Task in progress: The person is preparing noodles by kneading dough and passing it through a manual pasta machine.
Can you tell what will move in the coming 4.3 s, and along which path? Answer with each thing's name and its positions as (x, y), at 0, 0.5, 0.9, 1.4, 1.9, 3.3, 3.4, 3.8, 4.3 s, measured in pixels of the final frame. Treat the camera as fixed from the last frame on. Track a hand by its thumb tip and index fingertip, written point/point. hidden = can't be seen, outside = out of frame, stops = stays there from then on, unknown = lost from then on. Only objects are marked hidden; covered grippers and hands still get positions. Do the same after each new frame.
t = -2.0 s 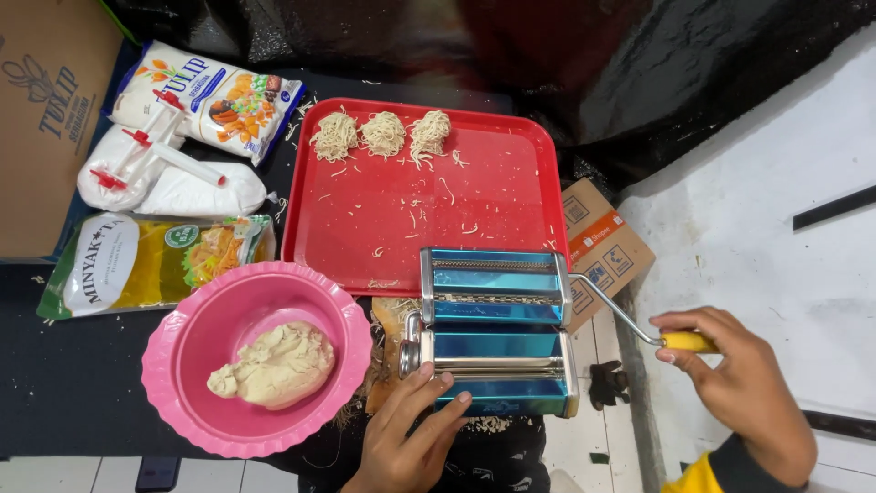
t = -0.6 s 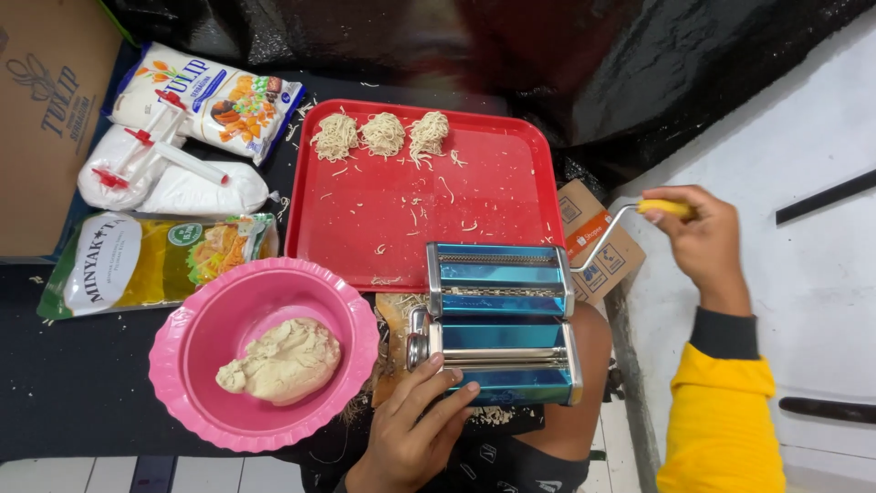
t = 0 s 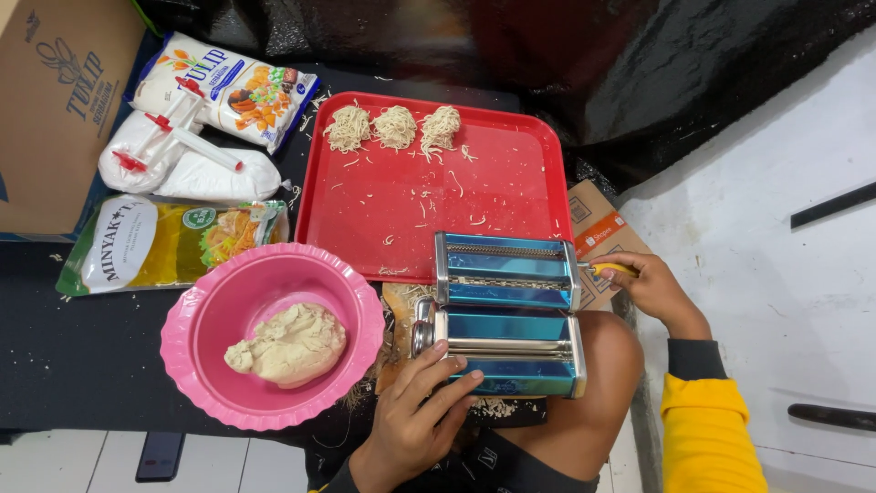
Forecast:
metal crank handle with yellow grip: (602, 267) (600, 271) (602, 292) (601, 282) stops
large lump of dough: (290, 345) (290, 345) (290, 345) (290, 345) (308, 335) (273, 338) (274, 335) (272, 336) (281, 347)
left hand: (471, 395)/(476, 373) (472, 395)/(477, 375) (472, 398)/(478, 379) (307, 346)/(290, 302) (311, 335)/(298, 318) (277, 349)/(272, 316) (282, 344)/(273, 316) (276, 348)/(264, 325) (275, 355)/(267, 343)
right hand: (603, 272)/(589, 264) (601, 271)/(590, 266) (604, 294)/(594, 283) (620, 291)/(616, 271) (525, 340)/(519, 312) (274, 348)/(296, 313) (271, 348)/(296, 313) (292, 337)/(296, 312) (300, 335)/(306, 306)

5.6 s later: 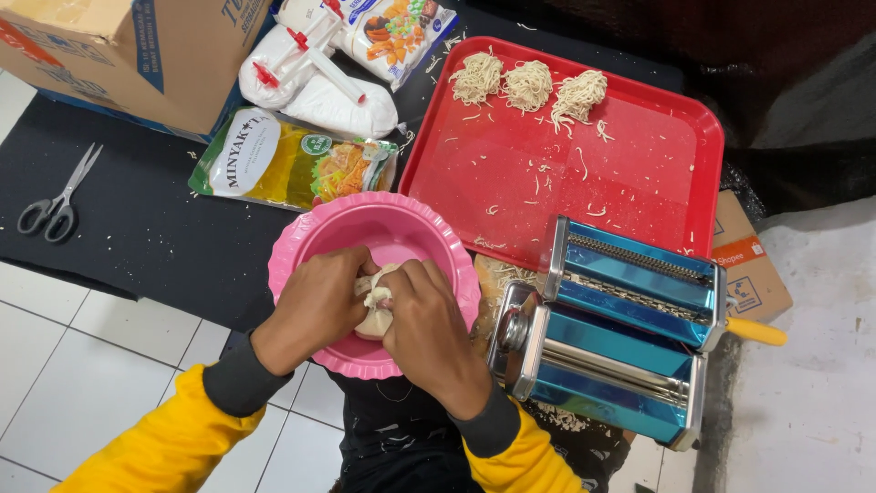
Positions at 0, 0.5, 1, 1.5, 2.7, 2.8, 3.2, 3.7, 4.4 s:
large lump of dough: (372, 301) (371, 304) (379, 305) (387, 296) (392, 313) (392, 313) (384, 303) (362, 309) (371, 312)
small piece of dough: hidden hidden hidden (384, 341) (632, 403) (639, 396) (495, 389) (371, 266) (383, 266)
left hand: (372, 300)/(369, 279) (376, 326)/(394, 272) (383, 317)/(395, 279) (387, 312)/(393, 270) (611, 444)/(604, 397) (529, 369)/(530, 328) (332, 299)/(324, 291) (343, 310)/(339, 288) (369, 290)/(366, 278)
right hand: (391, 303)/(382, 291) (405, 325)/(406, 277) (406, 322)/(397, 290) (415, 342)/(391, 326) (621, 399)/(638, 409) (634, 402)/(659, 379) (491, 394)/(491, 369) (376, 284)/(373, 251) (367, 280)/(389, 254)

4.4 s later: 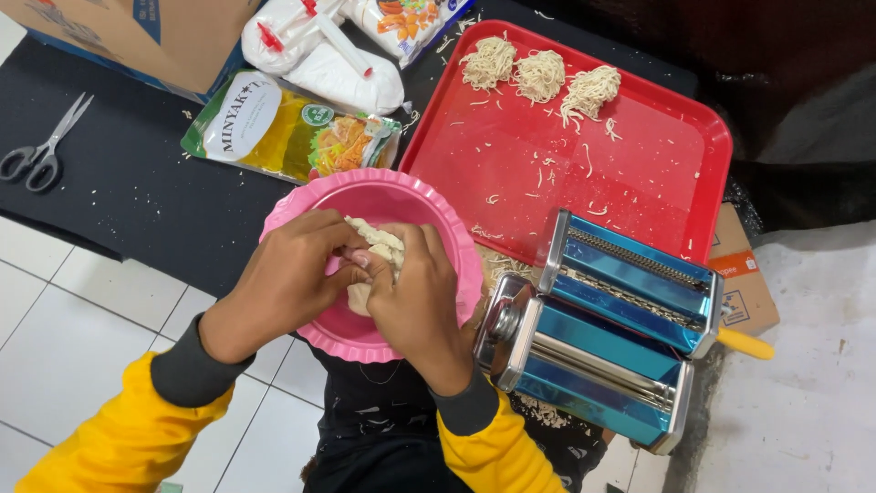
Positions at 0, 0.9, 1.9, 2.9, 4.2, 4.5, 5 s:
large lump of dough: (361, 288) (362, 277) (382, 259) (381, 279) stops
small piece of dough: (378, 242) (384, 261) (359, 285) (601, 348) (638, 419) (674, 438) (719, 467)
left hand: (361, 266)/(359, 253) (343, 252)/(340, 242) (315, 248)/(337, 236) (573, 399)/(595, 366) (600, 413)/(613, 358) (602, 449)/(619, 377) (584, 425)/(599, 397)
right hand: (359, 255)/(385, 231) (380, 273)/(386, 254) (384, 310)/(366, 279) (609, 355)/(618, 313) (639, 445)/(603, 313) (625, 407)/(625, 406) (798, 470)/(719, 489)

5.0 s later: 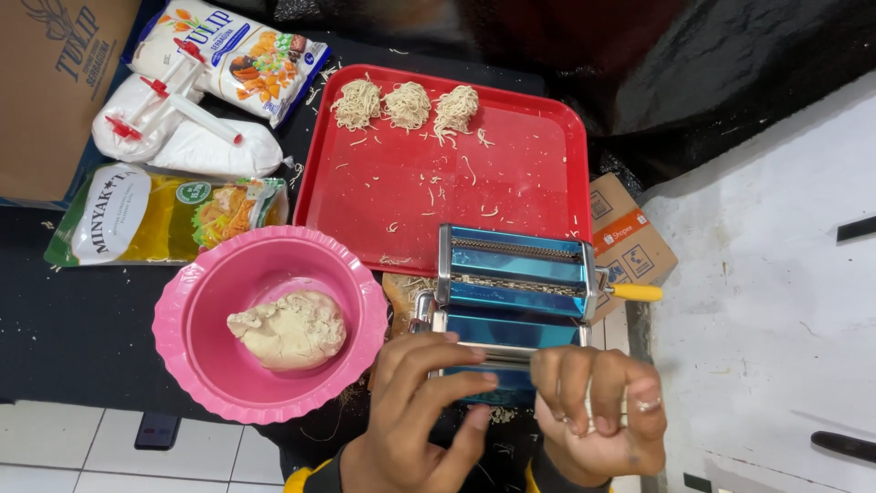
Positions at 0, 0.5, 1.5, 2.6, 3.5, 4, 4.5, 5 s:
small piece of dough: (591, 407) (506, 386) (511, 403) (471, 377) (551, 389) (569, 405) (554, 418) (551, 411)
left hand: (481, 410)/(489, 381) (558, 394)/(569, 390) (489, 311)/(526, 253) (406, 260)/(515, 238) (554, 420)/(535, 381) (563, 423)/(547, 392) (548, 436)/(532, 406) (541, 422)/(539, 396)
right hand: (639, 388)/(599, 425) (647, 382)/(515, 309) (556, 426)/(513, 253) (473, 398)/(475, 345) (585, 319)/(546, 376) (603, 330)/(571, 384) (601, 335)/(580, 396) (583, 342)/(558, 391)

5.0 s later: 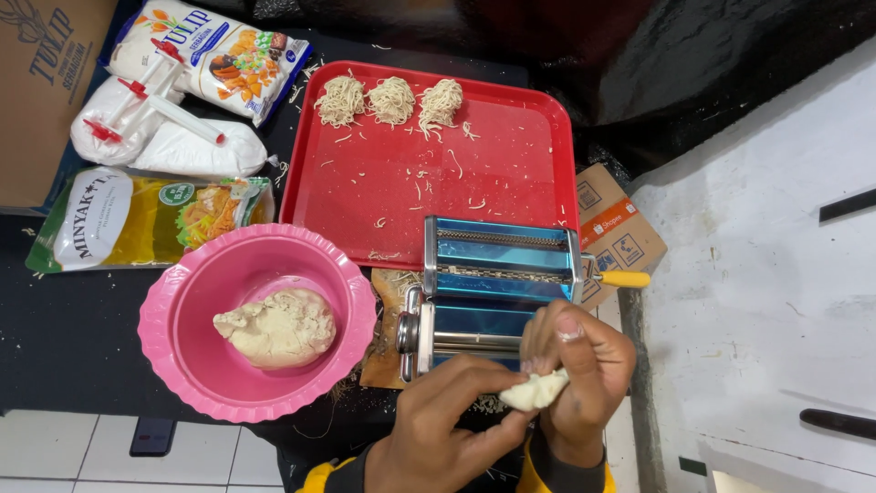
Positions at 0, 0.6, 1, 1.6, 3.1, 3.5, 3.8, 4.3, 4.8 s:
small piece of dough: (535, 392) (524, 383) (546, 392) (534, 424) (516, 332) (530, 337) (499, 306) (514, 321) (512, 329)
left hand: (527, 403)/(524, 378) (520, 391)/(519, 372) (533, 403)/(532, 385) (530, 421)/(533, 400) (514, 353)/(515, 329) (529, 375)/(518, 337) (473, 327)/(479, 307) (513, 344)/(503, 317) (506, 341)/(497, 321)
right hand: (564, 322)/(542, 372) (544, 327)/(533, 369) (576, 334)/(561, 367) (545, 352)/(543, 395) (541, 277)/(528, 305) (561, 281)/(550, 319) (508, 314)/(504, 296) (523, 333)/(526, 314) (634, 261)/(618, 290)

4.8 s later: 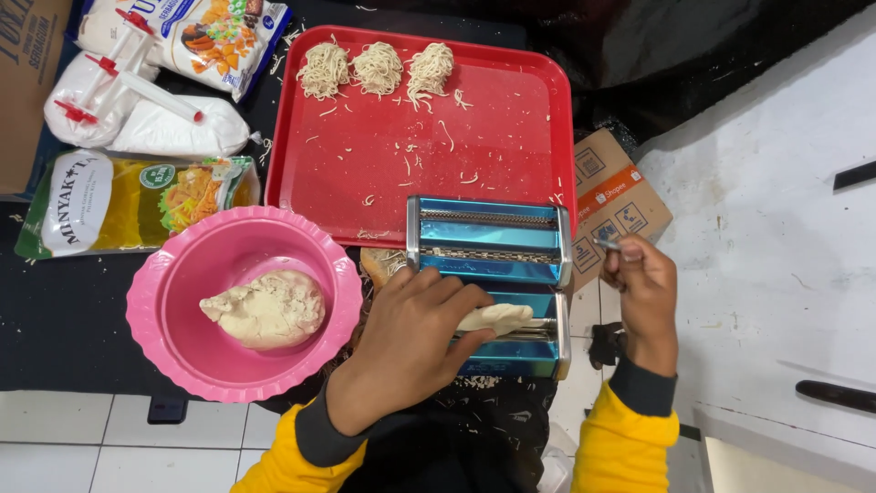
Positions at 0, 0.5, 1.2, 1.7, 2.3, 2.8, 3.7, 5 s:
metal crank handle with yellow grip: (610, 245) (609, 348) (601, 366) (628, 421) (639, 417) (594, 371) stops
left hand: (492, 329)/(483, 308) (492, 332)/(481, 311) (489, 341)/(478, 322) (512, 367)/(478, 269) (391, 329)/(394, 283) (393, 339)/(393, 301) (393, 342)/(385, 305) (382, 313)/(371, 310)
right hand: (630, 242)/(612, 271) (579, 344)/(576, 369) (568, 382)/(577, 373) (642, 442)/(643, 420) (622, 425)/(657, 417) (575, 377)/(597, 368) (576, 374)/(596, 371) (579, 371)/(594, 367)

